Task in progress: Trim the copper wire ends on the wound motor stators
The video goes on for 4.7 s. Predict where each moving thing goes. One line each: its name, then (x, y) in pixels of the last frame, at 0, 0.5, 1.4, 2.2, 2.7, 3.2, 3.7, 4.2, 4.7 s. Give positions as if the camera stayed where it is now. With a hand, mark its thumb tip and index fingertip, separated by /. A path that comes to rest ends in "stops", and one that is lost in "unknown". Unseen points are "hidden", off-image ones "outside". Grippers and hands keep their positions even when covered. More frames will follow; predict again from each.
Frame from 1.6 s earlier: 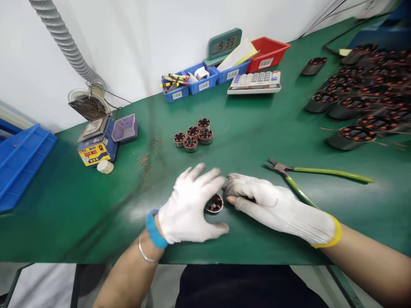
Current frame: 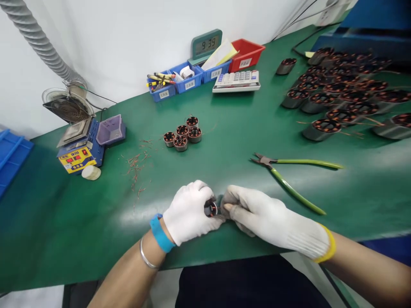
copper-wound motor stator: (211, 208) (214, 210) (205, 199) (203, 206) (206, 205) (210, 201) (212, 202) (216, 209) (229, 220)
left hand: (221, 215)/(212, 206) (216, 212)/(216, 212) (213, 198)/(211, 203) (208, 225)/(202, 204) (212, 220)/(204, 203) (211, 206)/(212, 194) (214, 205)/(217, 195) (222, 222)/(220, 191) (234, 244)/(231, 219)
right hand: (226, 207)/(232, 214) (225, 204)/(230, 207) (226, 223)/(226, 228) (218, 207)/(213, 202) (220, 201)/(229, 212) (250, 215)/(251, 197) (223, 203)/(236, 214) (231, 213)/(248, 227) (256, 219)/(261, 224)

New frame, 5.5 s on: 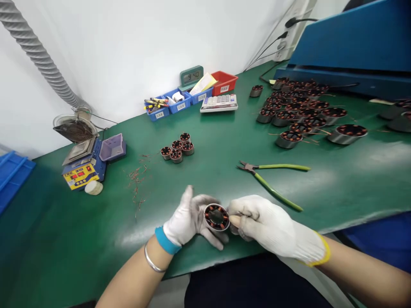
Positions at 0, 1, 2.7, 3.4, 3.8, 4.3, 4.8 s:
copper-wound motor stator: (216, 217) (219, 219) (201, 202) (202, 205) (202, 206) (205, 210) (207, 211)
left hand: (200, 187)/(216, 208) (224, 224)/(219, 219) (207, 213)/(194, 172) (209, 214)/(201, 200) (209, 217)/(204, 202) (212, 220)/(205, 205) (215, 222)/(208, 206)
right hand: (224, 220)/(240, 232) (230, 220)/(244, 230) (207, 172)/(200, 162) (213, 183)/(212, 186) (217, 191)/(220, 194) (223, 190)/(225, 191) (225, 200)/(232, 204)

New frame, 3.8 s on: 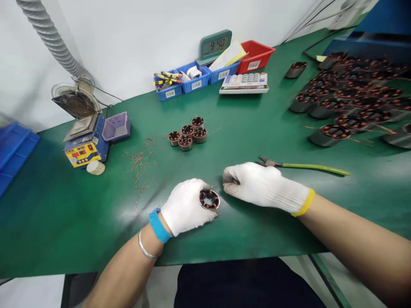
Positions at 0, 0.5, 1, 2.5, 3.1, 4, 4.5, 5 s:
copper-wound motor stator: (209, 199) (211, 203) (214, 205) (220, 203) (233, 220) (213, 213) (225, 208) (217, 203)
left hand: (215, 211)/(211, 195) (218, 215)/(212, 198) (221, 217)/(215, 199) (232, 214)/(225, 203) (218, 202)/(211, 212) (216, 192)/(211, 198) (231, 222)/(222, 213) (222, 216)/(219, 208)
right hand: (227, 185)/(230, 188) (235, 185)/(237, 186) (235, 195)/(242, 200) (235, 205)/(238, 209) (253, 218)/(254, 222) (244, 217)/(238, 212) (253, 203)/(251, 207) (264, 194)/(255, 182)

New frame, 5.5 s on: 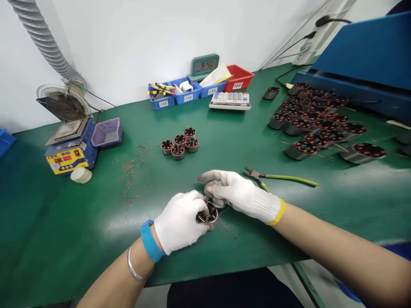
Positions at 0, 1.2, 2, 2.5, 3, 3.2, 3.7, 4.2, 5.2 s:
copper-wound motor stator: (207, 213) (207, 213) (222, 209) (212, 211) (211, 220) (209, 210) (204, 208) (201, 212) (198, 212)
right hand: (206, 192)/(200, 181) (224, 210)/(223, 215) (240, 209)/(238, 214) (233, 216)/(234, 224) unknown

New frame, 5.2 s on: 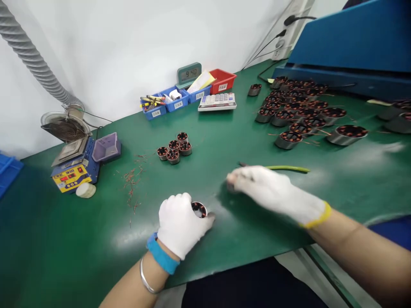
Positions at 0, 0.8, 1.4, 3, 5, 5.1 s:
copper-wound motor stator: (198, 211) (197, 210) (194, 210) (198, 201) stops
green-handled cutting pliers: (262, 170) (262, 170) (262, 170) (247, 188) hidden (258, 198)
left hand: (204, 210)/(192, 210) (203, 207)/(190, 210) (200, 210)/(188, 205) (199, 199)/(202, 196) (199, 203)/(198, 199) (200, 203)/(198, 199)

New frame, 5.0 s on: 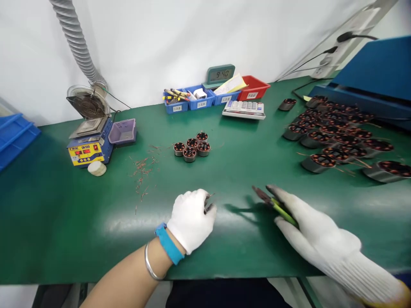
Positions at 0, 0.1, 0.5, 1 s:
green-handled cutting pliers: hidden (274, 214) (245, 227) (238, 222)

